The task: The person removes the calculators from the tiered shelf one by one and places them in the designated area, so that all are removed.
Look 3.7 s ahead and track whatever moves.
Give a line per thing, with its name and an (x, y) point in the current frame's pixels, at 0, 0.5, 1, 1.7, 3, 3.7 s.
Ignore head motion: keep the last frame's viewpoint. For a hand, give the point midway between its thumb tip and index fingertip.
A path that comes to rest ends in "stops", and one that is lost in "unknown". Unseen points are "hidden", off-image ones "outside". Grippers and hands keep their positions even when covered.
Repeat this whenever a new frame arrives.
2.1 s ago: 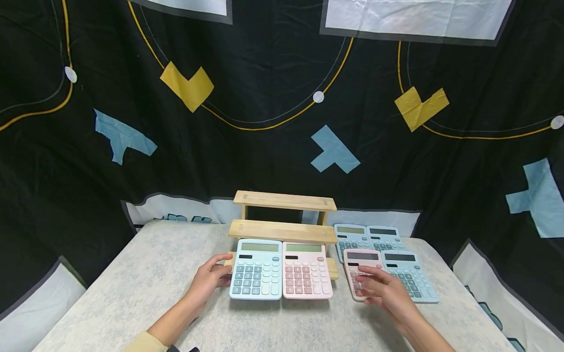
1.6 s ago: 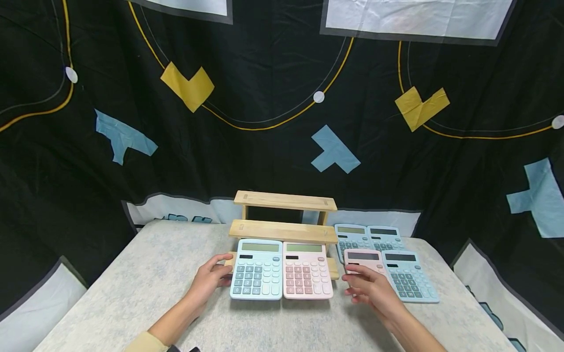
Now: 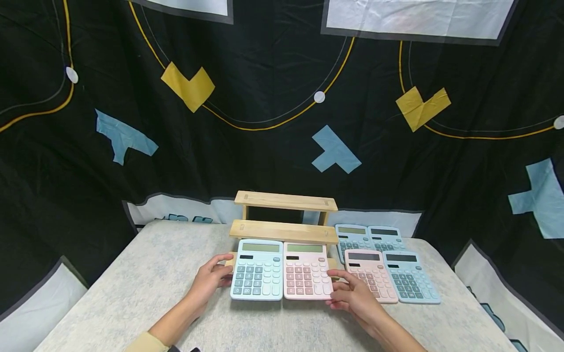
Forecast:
pink calculator: (308, 271) (308, 270) (309, 273) (316, 278) (346, 290) (372, 297)
right hand: (322, 282) (321, 282) (324, 285) (332, 290) (366, 303) (392, 309)

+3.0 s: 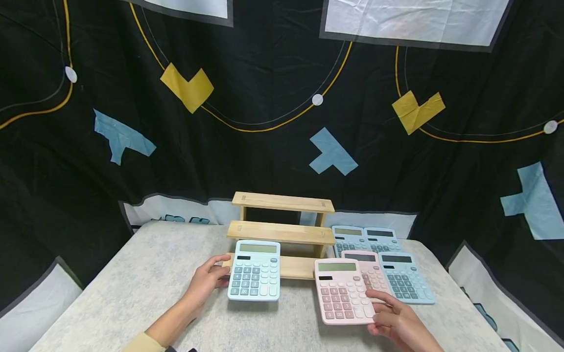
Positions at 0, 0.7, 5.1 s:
pink calculator: (343, 290) (368, 298) (430, 319)
right hand: (362, 303) (388, 309) unknown

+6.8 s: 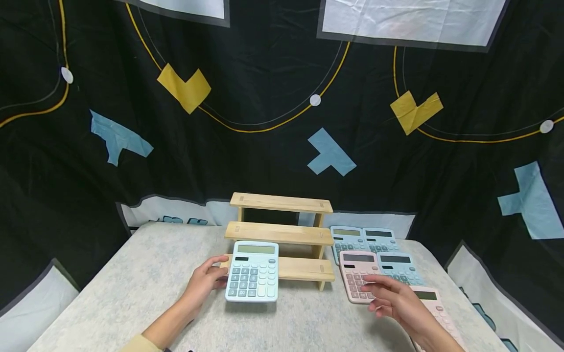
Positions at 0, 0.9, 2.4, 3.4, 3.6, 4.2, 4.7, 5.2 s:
light blue calculator: (253, 271) (253, 271) (253, 271) (254, 271) (254, 271) (252, 274) (257, 276) (264, 278)
right hand: (358, 280) (319, 281) (275, 277) (265, 286) (265, 286) (265, 287) (270, 288) (278, 291)

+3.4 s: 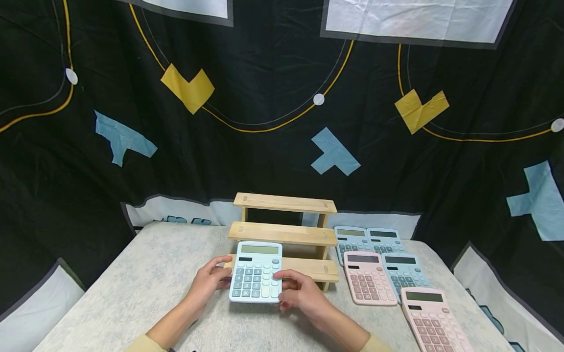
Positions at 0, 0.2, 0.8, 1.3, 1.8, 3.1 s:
light blue calculator: (257, 272) (257, 272) (256, 275) (260, 276) (268, 279) (303, 291)
right hand: (269, 286) (268, 286) (269, 288) (273, 289) (282, 292) (316, 305)

